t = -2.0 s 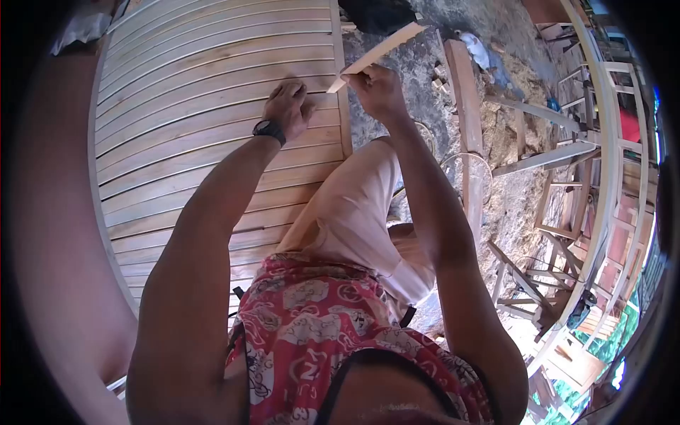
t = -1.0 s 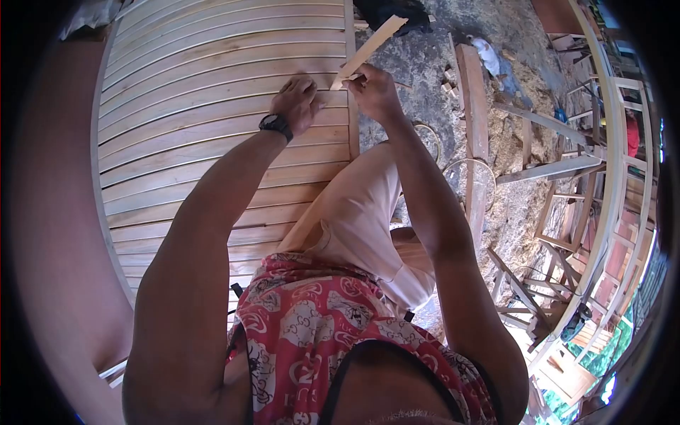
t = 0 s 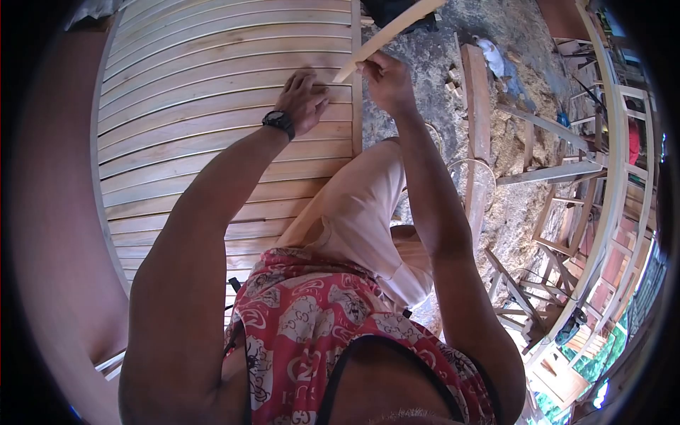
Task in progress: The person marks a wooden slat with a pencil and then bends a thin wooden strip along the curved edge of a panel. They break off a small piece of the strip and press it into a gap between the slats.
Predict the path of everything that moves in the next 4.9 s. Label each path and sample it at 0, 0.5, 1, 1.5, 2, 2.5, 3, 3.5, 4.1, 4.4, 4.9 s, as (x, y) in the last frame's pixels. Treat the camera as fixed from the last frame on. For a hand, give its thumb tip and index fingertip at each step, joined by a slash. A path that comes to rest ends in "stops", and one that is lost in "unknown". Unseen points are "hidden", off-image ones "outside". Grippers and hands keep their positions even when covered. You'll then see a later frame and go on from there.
thin wooden strip: (385, 36) (377, 57) (334, 117) (332, 129) (324, 128) (339, 92) (390, 60) (369, 76) (364, 62) stops
left hand: (325, 101)/(326, 92) (331, 107)/(327, 91) (323, 110)/(328, 93) (319, 108)/(327, 91) (318, 110)/(327, 95) (319, 110)/(325, 95) (320, 102)/(327, 91) (325, 120)/(324, 105) (324, 122)/(318, 100) (324, 118)/(318, 101) (325, 116)/(323, 102)
right hand: (358, 66)/(357, 61) (358, 86)/(357, 83) (359, 123)/(355, 112) (348, 123)/(347, 104) (346, 125)/(344, 110) (356, 111)/(361, 103) (370, 90)/(372, 83) (342, 97)/(341, 92) (340, 90)/(338, 84) (339, 89)/(340, 86) (341, 97)/(339, 89)

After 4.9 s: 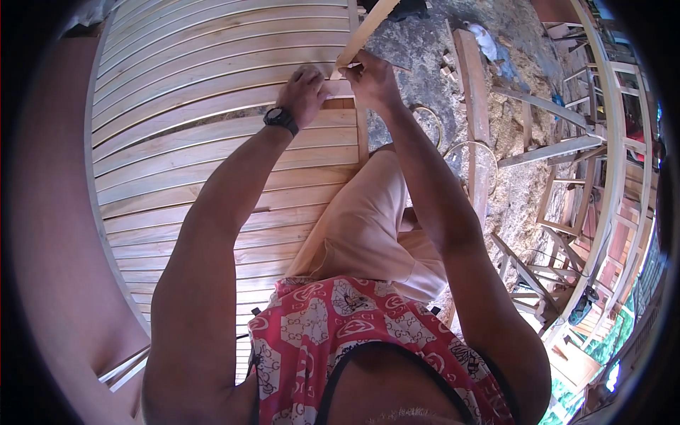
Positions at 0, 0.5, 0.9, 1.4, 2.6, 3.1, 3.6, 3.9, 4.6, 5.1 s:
thin wooden strip: (365, 31) (365, 27) (372, 72) (373, 67) (376, 46) (379, 92) (373, 87) stops
left hand: (326, 92)/(325, 79) (324, 92)/(325, 86) (329, 122)/(326, 92) (328, 121)/(327, 94) (329, 122)/(325, 105) (333, 143)/(325, 108) (334, 139)/(327, 109) (332, 135)/(325, 109) (333, 136)/(329, 120) (331, 135)/(325, 120)
right hand: (344, 67)/(342, 60) (354, 52)/(351, 47) (350, 90)/(348, 85) (354, 88)/(348, 84) (354, 79)/(355, 78) (355, 113)/(354, 111) (355, 110)/(356, 110) (356, 111)/(353, 109) (368, 111)/(363, 103) (352, 112)/(349, 100)

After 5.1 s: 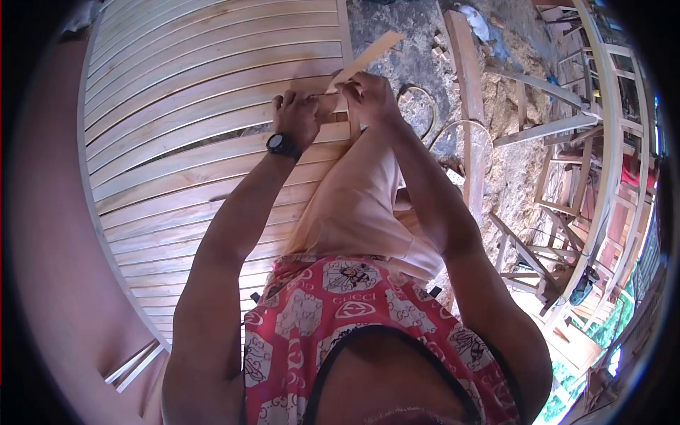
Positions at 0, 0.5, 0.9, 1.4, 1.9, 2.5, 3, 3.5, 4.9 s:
thin wooden strip: (364, 58) (372, 93) (370, 98) (369, 91) (369, 89) (380, 73) (375, 114) (376, 113) (378, 106)
left hand: (323, 113)/(316, 98) (325, 139)/(314, 103) (326, 139)/(317, 103) (324, 132)/(317, 101) (326, 133)/(331, 121) (324, 135)/(319, 122) (329, 156)/(319, 123) (330, 152)/(321, 126) (328, 157)/(329, 150)
right hand: (341, 87)/(338, 76) (344, 109)/(343, 104) (345, 111)/(343, 107) (345, 109)/(344, 104) (358, 108)/(355, 97) (351, 103)/(348, 96) (350, 132)/(349, 129) (351, 132)/(351, 129) (353, 131)/(353, 124)

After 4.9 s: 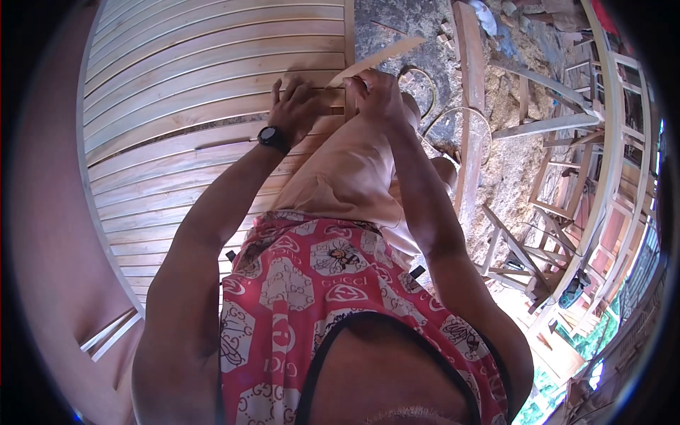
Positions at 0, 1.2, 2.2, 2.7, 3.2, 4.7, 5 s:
thin wooden strip: (374, 60) (371, 104) (382, 93) (378, 97) (339, 95) (337, 109) (337, 108)
left hand: (320, 112)/(321, 104) (316, 128)/(317, 100) (315, 125)/(318, 109) (321, 120)/(317, 103) (316, 113)/(302, 110) (317, 115)/(282, 63) (321, 111)/(285, 61)
right hand: (346, 81)/(348, 76) (345, 109)/(343, 105) (344, 107)/(346, 99) (347, 109)/(347, 102) (427, 117)/(431, 105) (270, 114)/(269, 117) (264, 126)/(264, 127)

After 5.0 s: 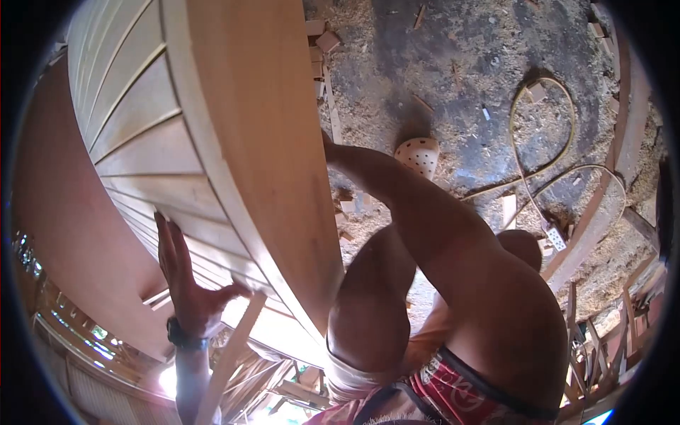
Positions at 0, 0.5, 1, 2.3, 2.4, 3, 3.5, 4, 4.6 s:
thin wooden strip: (232, 354) (196, 352) (215, 316) (220, 391) outside (269, 392) (264, 392) (268, 380) (284, 400)
pencil: hidden (425, 148) (155, 182) hidden hidden hidden hidden hidden hidden
left hand: (253, 293)/(172, 221) (249, 274)/(168, 223) (251, 273)/(172, 224) (252, 292)/(248, 282) (253, 289)/(250, 279) (276, 305)/(248, 286) (272, 304)/(248, 291) (269, 316)/(262, 309) (283, 323)/(272, 316)
right hand: (300, 146)/(301, 146) (435, 169)/(437, 159) (228, 202)/(203, 174) (225, 363)/(227, 359) (217, 381)/(221, 375) (259, 366)/(247, 362) (256, 366)/(246, 361) (262, 355)/(252, 353) (267, 372)/(266, 371)

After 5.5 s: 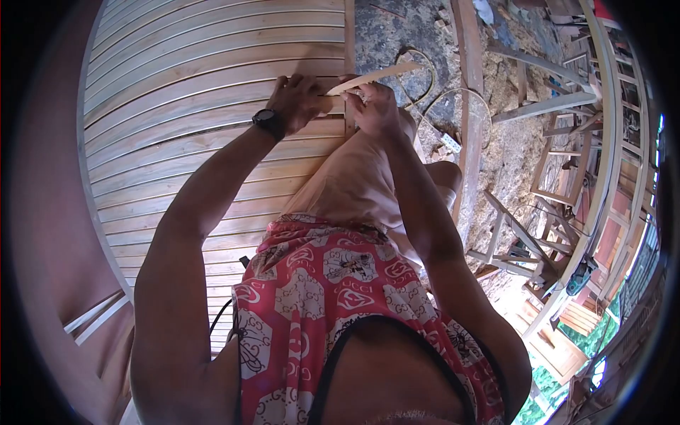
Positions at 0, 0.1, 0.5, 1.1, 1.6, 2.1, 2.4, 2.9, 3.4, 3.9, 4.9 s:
thin wooden strip: (372, 76) (372, 76) (370, 77) (369, 113) (367, 112) (377, 108) (360, 110) (369, 112) (375, 105) (376, 132) (379, 143)
left hand: (318, 113)/(323, 96) (320, 114)/(324, 99) (322, 120)/(319, 108) (317, 134)/(325, 114) (320, 134)/(321, 112) (319, 134)/(320, 113) (321, 133)/(321, 113) (322, 130)/(324, 112) (316, 146)/(320, 131) (318, 155)/(320, 125) (319, 155)/(319, 129)
right hand: (344, 93)/(341, 81) (345, 95)/(342, 80) (343, 94)/(344, 86) (347, 118)/(349, 115) (345, 115)/(342, 111) (345, 118)/(351, 107) (342, 117)/(342, 111) (345, 119)/(346, 109) (345, 114)/(343, 106) (348, 136)/(346, 129) (340, 139)/(340, 133)

